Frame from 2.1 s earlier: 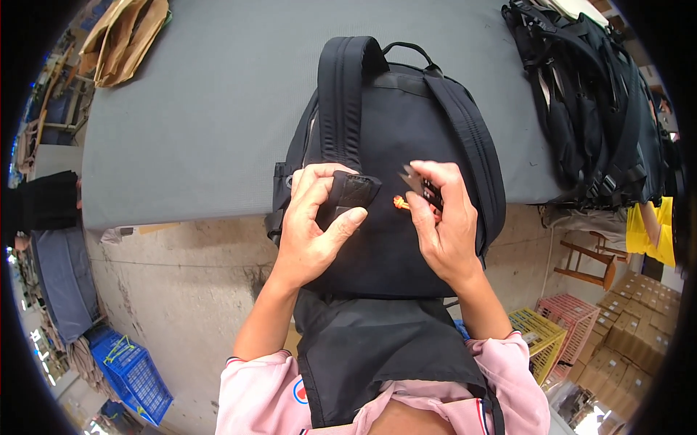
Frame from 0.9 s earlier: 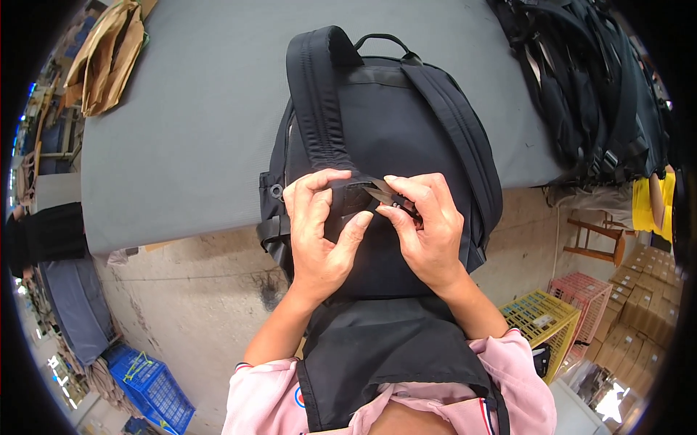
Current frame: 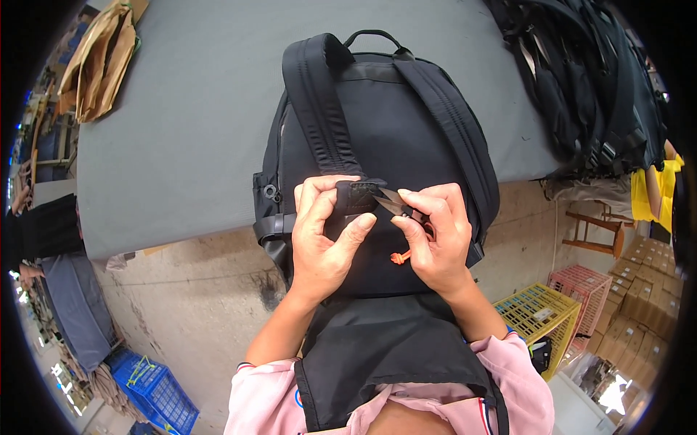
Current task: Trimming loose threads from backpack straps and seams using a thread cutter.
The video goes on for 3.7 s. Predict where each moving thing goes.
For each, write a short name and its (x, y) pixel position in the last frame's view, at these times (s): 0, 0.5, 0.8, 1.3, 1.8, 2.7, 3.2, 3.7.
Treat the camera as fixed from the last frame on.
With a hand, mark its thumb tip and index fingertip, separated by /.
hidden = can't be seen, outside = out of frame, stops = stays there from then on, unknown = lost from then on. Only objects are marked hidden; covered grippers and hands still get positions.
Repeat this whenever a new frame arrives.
black backpack: (380, 165) (383, 164) (383, 165) (387, 158) (350, 185) (369, 185) (365, 173) (365, 170)
thread snips with orange cord: (401, 208) (395, 206) (403, 207) (403, 201) (408, 193) (395, 214) (388, 199) (388, 195)
left hand: (376, 219)/(361, 191) (379, 219)/(364, 195) (380, 222)/(364, 194) (385, 217)/(366, 188) (375, 214)/(352, 206) (357, 212)/(326, 207) (356, 206)/(310, 178) (361, 204)/(322, 178)
right hand: (397, 215)/(405, 191) (391, 213)/(400, 191) (398, 213)/(404, 191) (398, 206)/(403, 185) (384, 183)/(393, 192) (364, 220)/(367, 226) (365, 207)/(364, 212) (365, 205)/(365, 210)

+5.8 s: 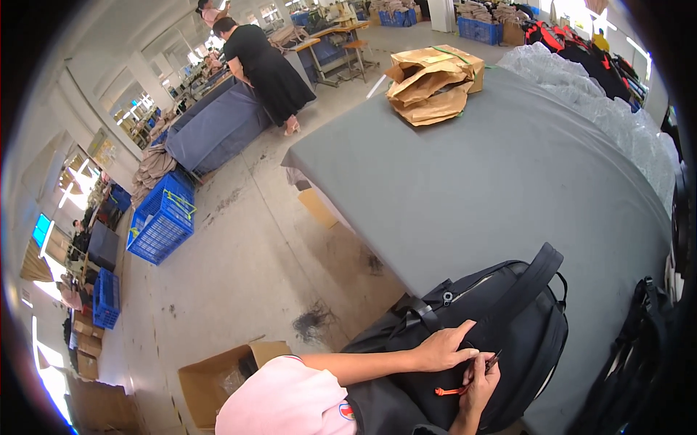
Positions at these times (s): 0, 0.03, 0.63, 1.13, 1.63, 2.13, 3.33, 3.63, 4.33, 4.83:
thread snips with orange cord: (491, 363) (492, 363) (503, 353) (511, 334) (501, 327) (509, 313) (487, 333) (481, 328) (486, 333) (479, 338)
left hand: (476, 352)/(472, 319) (476, 352)/(472, 319) (479, 361)/(478, 331) (475, 356)/(483, 313) (465, 335)/(473, 326) (476, 332)/(478, 326) (466, 295)/(471, 305) (462, 299)/(464, 309) (468, 296)/(471, 310) (468, 297)/(470, 310)
right hand: (480, 354)/(475, 359) (481, 354)/(476, 359) (493, 346)/(493, 349) (496, 322)/(504, 331) (494, 316)/(516, 297) (511, 297)/(492, 293) (479, 334)/(491, 323) (479, 335)/(489, 322) (482, 337)/(487, 328) (475, 343)/(486, 331)

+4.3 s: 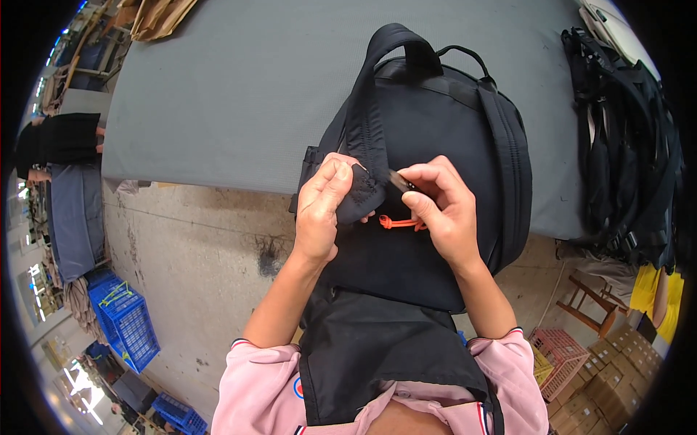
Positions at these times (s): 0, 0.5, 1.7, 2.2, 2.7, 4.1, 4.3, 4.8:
black backpack: (425, 177) (425, 176) (409, 181) (417, 180) (416, 182) hidden (417, 181) (417, 182)
thread snips with orange cord: (407, 186) (402, 199) (416, 198) (431, 181) (434, 183) (435, 180) stops
left hand: (341, 160)/(362, 171) (342, 161)/(361, 171) (371, 169)/(378, 178) (388, 167)/(389, 178) (397, 171)/(395, 182) unknown
right hand: (405, 195)/(403, 179) (402, 206)/(405, 185) (413, 197)/(410, 183) (415, 188)/(425, 164) (410, 184)/(418, 177) stops

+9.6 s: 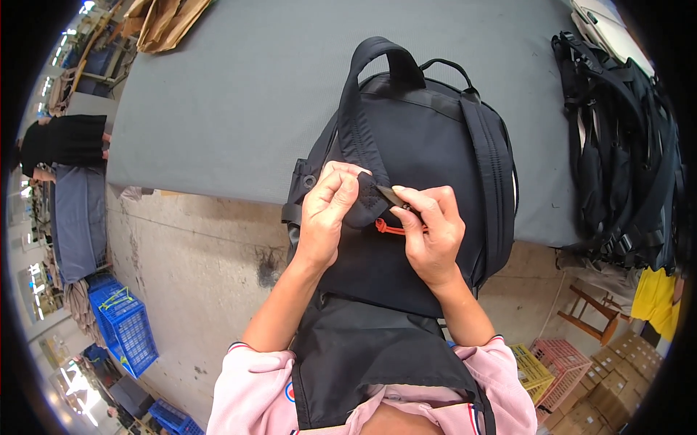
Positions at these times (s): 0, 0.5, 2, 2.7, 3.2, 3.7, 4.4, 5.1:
black backpack: (406, 191) (405, 192) (404, 191) (406, 191) (410, 188) (407, 189) (433, 210) (435, 246)
thread snips with orange cord: (400, 201) (405, 203) (397, 209) (400, 212) (407, 202) (400, 216) (417, 206) (384, 200)
left hand: (352, 176)/(370, 186) (353, 178)/(369, 190) (357, 182)/(365, 196) (361, 185)/(367, 199) (369, 194)/(374, 206) (367, 192)/(375, 205) (361, 205)/(357, 202) (354, 243)/(359, 224)
right hand: (396, 207)/(402, 189) (397, 209)/(403, 189) (395, 216)/(399, 193) (396, 220)/(400, 197) (397, 217)/(409, 192) (399, 220)/(401, 202) (394, 209)/(404, 196) (362, 206)/(366, 200)

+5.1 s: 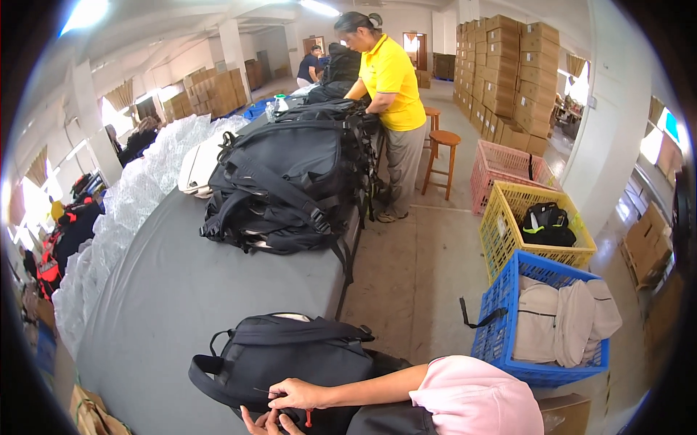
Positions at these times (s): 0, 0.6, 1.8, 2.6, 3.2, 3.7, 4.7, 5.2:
black backpack: (294, 372) (292, 370) (281, 394) (287, 399) (276, 411) (273, 417) (276, 414) (278, 412)
thread snips with orange cord: (273, 394) hidden (306, 374) (294, 359) (293, 414) (294, 432) (303, 426) (306, 429)
left hand: (282, 413)/(275, 409) (316, 395)/(277, 388) (320, 394)/(278, 388) outside outside outside outside/(283, 434) outside/(284, 434)
right hand: (272, 406)/(275, 403) (288, 382)/(288, 381) (312, 381)/(298, 373) (295, 372)/(285, 365) (298, 421)/(284, 422) (300, 430)/(283, 432) (311, 423)/(297, 429) (312, 423)/(299, 430)

